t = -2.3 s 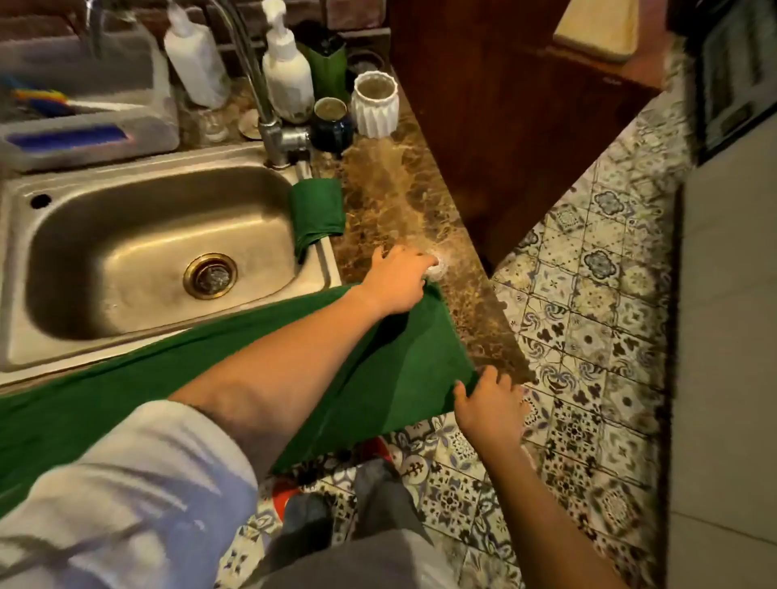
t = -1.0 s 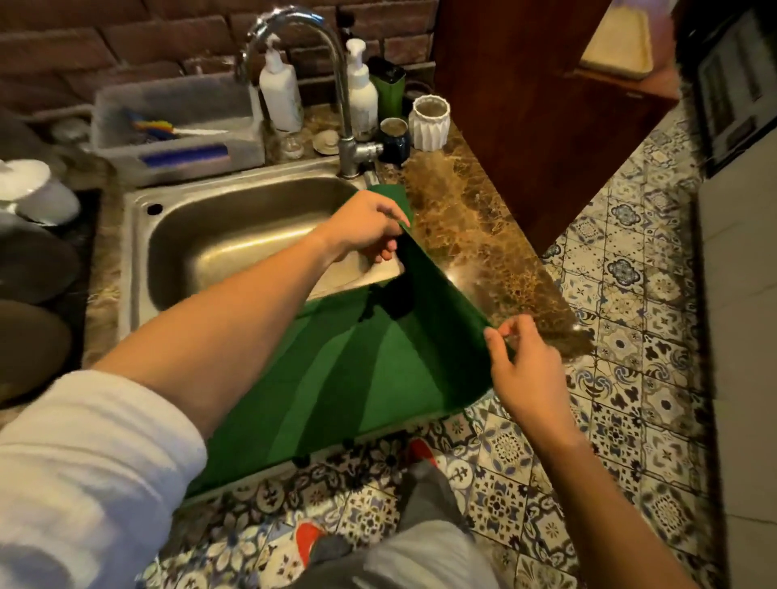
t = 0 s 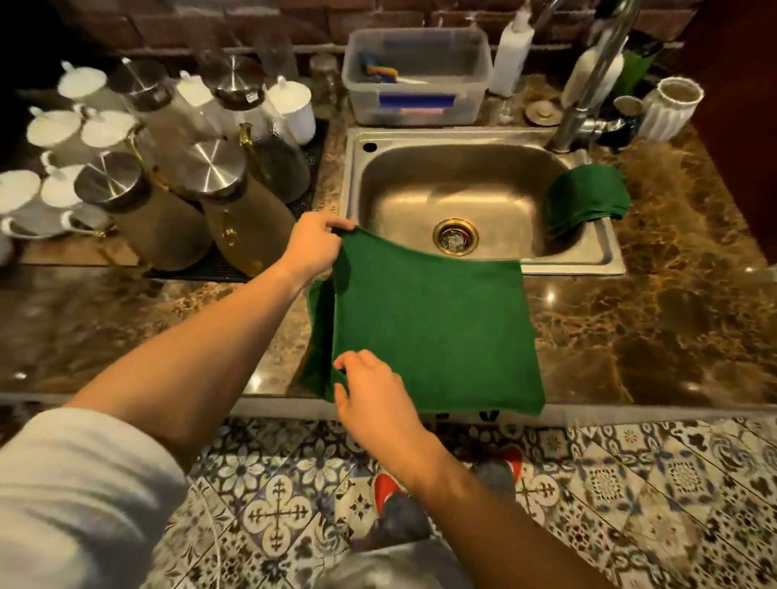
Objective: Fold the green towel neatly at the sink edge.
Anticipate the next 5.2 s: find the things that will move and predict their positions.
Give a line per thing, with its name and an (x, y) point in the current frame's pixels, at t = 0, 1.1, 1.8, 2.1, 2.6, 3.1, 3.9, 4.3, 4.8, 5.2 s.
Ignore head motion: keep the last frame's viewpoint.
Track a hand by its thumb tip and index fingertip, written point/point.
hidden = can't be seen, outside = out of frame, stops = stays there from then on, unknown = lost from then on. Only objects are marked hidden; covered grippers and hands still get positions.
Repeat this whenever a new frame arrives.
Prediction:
large green towel: (431, 325) (420, 335) (419, 338) (422, 339) (418, 338) (420, 307) (414, 292) (414, 295) (420, 303) (441, 316)
left hand: (332, 243)/(351, 231) (334, 385)/(304, 387) (335, 389)/(317, 387) (327, 379)/(324, 376) (322, 359)/(311, 366) (312, 303)/(312, 291) (305, 276)/(306, 261) (336, 304)/(319, 304) (309, 308)/(316, 308) (463, 274)/(479, 255)
right hand: (337, 379)/(334, 361) (513, 401)/(530, 405) (521, 403)/(519, 408) (529, 394)/(529, 401) (545, 380)/(552, 371) (555, 305)/(550, 308) (526, 272)/(532, 262) (498, 293)/(516, 312) (527, 301)/(525, 305) (523, 323)/(523, 320)

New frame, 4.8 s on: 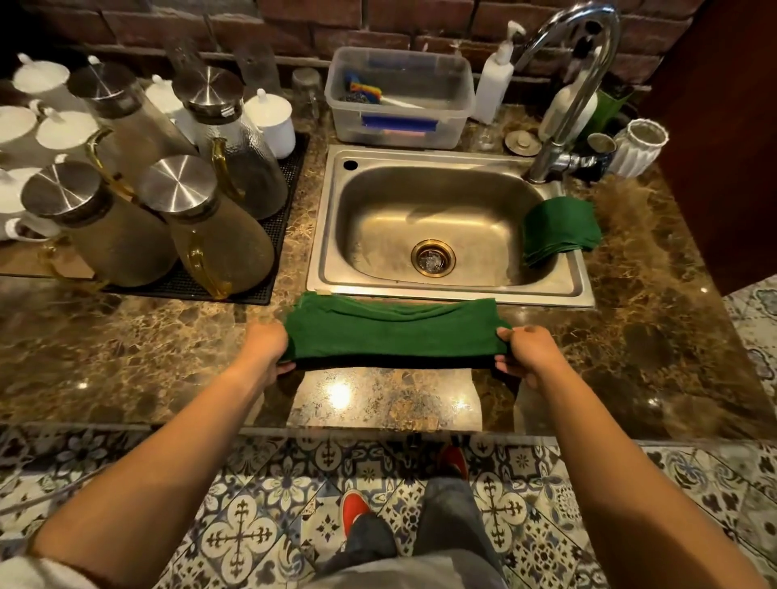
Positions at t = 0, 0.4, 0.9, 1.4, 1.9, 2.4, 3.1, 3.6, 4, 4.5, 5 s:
large green towel: (395, 330) (415, 345) (431, 350) (388, 344) (333, 334) (342, 329) (353, 348) (373, 338) (374, 329) (357, 338) (366, 346)
left hand: (280, 332)/(287, 331) (439, 303)/(456, 284) (484, 315)/(510, 318) (452, 293)/(462, 293) (336, 282)/(349, 281) (291, 319)/(301, 305) (381, 309)/(412, 298) (390, 292)/(399, 286) (371, 280)/(381, 271) (318, 326)/(328, 312) (350, 340)/(348, 290)
right hand: (501, 331)/(499, 335) (497, 354)/(497, 351) (495, 355)/(501, 356) (483, 340)/(488, 337) (340, 334)/(353, 329) (319, 358)/(323, 353) (387, 358)/(401, 366) (432, 341)/(434, 342) (428, 313)/(429, 313) (362, 370)/(368, 358) (372, 357)/(419, 353)

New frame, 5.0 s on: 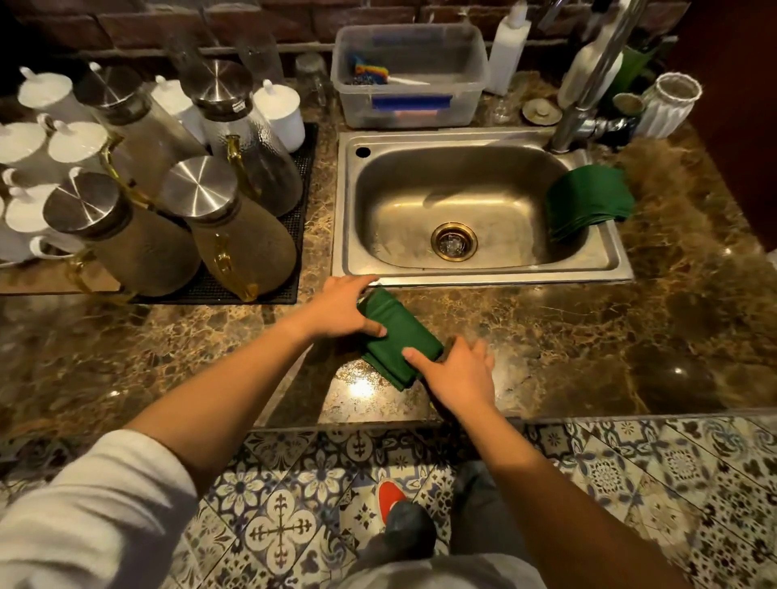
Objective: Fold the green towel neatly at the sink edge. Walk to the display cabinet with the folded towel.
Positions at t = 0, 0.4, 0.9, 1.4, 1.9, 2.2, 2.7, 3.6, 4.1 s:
large green towel: (399, 338) (398, 339) (552, 296) outside outside outside outside outside outside
left hand: (383, 333)/(375, 282) (381, 341)/(364, 309) (536, 313)/(526, 273) outside outside outside outside outside outside
right hand: (408, 349)/(454, 341) (410, 350)/(430, 353) (597, 295)/(618, 282) outside outside outside outside outside outside

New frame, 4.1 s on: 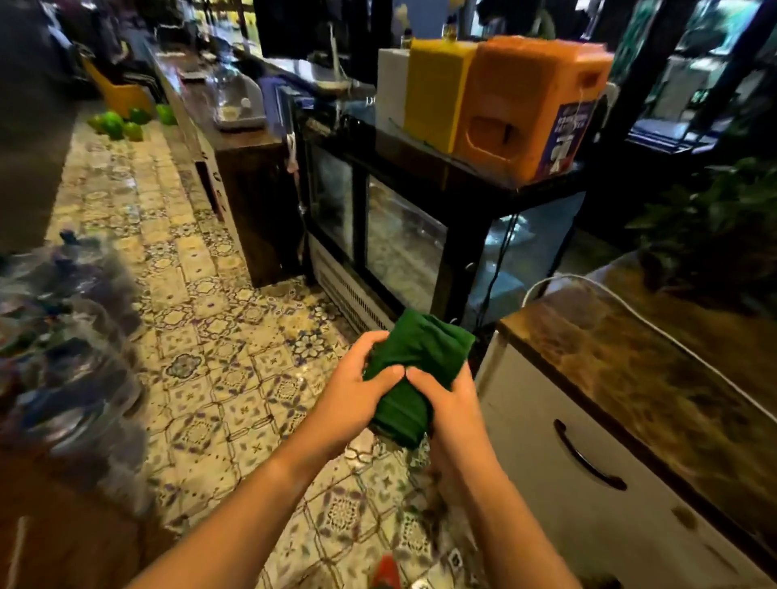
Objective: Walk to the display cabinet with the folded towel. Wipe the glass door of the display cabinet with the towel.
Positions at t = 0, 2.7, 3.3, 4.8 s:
large green towel: (416, 368) (407, 241) (432, 229) (416, 318)
left hand: (402, 363)/(406, 340) (413, 231)/(417, 216) (414, 233)/(415, 217) (411, 240)/(412, 228)
right hand: (406, 366)/(429, 331) (411, 250)/(405, 236) (434, 237)/(433, 225) (412, 325)/(411, 313)

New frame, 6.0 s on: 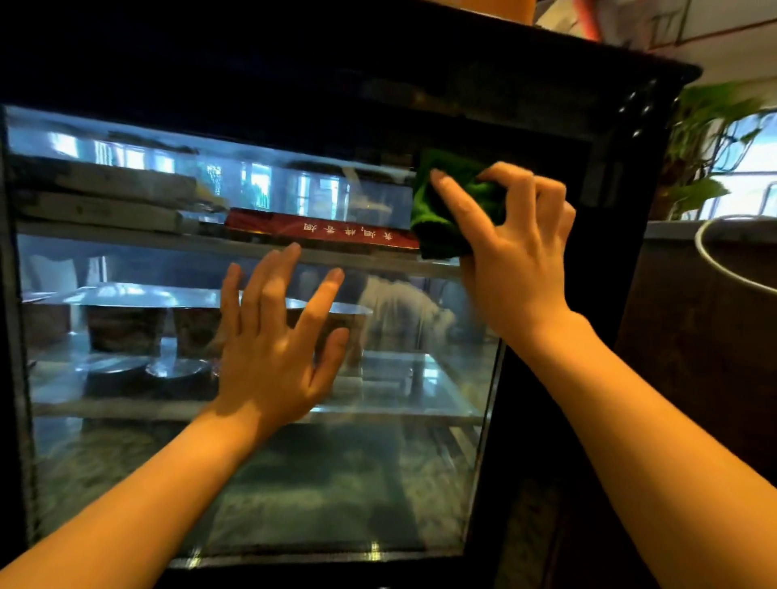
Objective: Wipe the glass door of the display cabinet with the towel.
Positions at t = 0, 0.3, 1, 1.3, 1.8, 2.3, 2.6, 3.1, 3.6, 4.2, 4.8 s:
large green towel: (455, 203) (452, 198) (378, 439) (371, 541) (359, 509) (344, 315) (359, 190) (318, 207) (283, 327) (267, 511) (249, 518)
left hand: (338, 318)/(331, 264) (328, 310)/(321, 256) (291, 290)/(274, 239) (292, 289)/(273, 238) (272, 311)/(258, 261) (229, 318)/(219, 269) (229, 319)/(220, 270) (194, 320)/(184, 273) (196, 323)/(185, 273) (196, 323)/(185, 273) (175, 344)/(171, 285)
right hand: (466, 231)/(448, 170) (466, 214)/(448, 157) (352, 466)/(352, 419) (348, 557)/(336, 527) (351, 521)/(323, 495) (325, 343)/(320, 293) (339, 223)/(344, 161) (307, 241)/(311, 180) (277, 358)/(269, 308) (254, 534)/(222, 501) (245, 536)/(215, 533)

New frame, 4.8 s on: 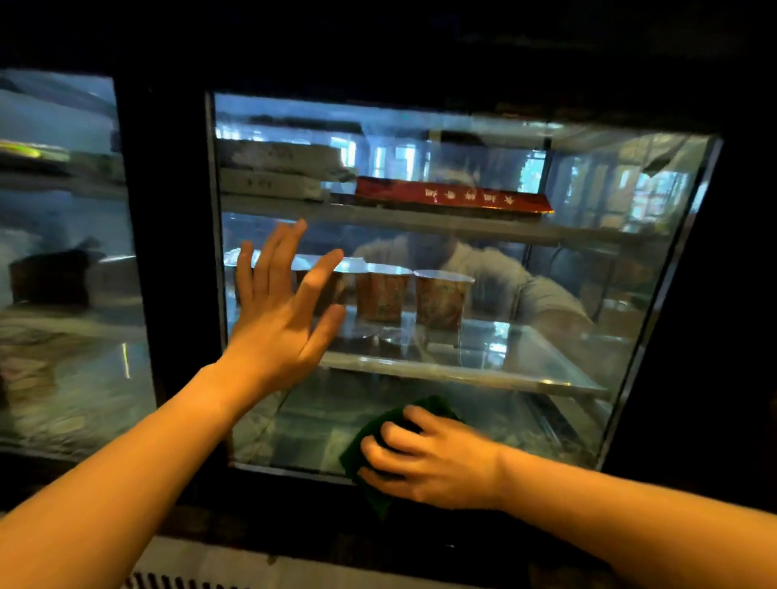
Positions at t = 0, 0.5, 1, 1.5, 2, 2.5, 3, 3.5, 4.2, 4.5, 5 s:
large green towel: (391, 452) (396, 178) (345, 189) (333, 372) (349, 478) (284, 371) (290, 113) (241, 145) (245, 312) (255, 394) (265, 464)
left hand: (337, 298)/(333, 246) (284, 283)/(268, 226) (255, 285)/(249, 230) (256, 285)/(252, 235) (253, 287)/(225, 228) (214, 289)/(193, 242) (191, 289)/(163, 233) (191, 290)/(142, 232) (188, 310)/(156, 241) (177, 324)/(164, 258) (133, 321)/(129, 253)
right hand: (390, 465)/(364, 460) (393, 209)/(376, 154) (347, 216)/(339, 167) (331, 378)/(302, 358) (345, 501)/(316, 472) (286, 370)/(265, 369) (307, 145)/(272, 84) (254, 161)/(225, 108) (247, 330)/(218, 303) (252, 413)/(225, 385) (254, 495)/(229, 475)

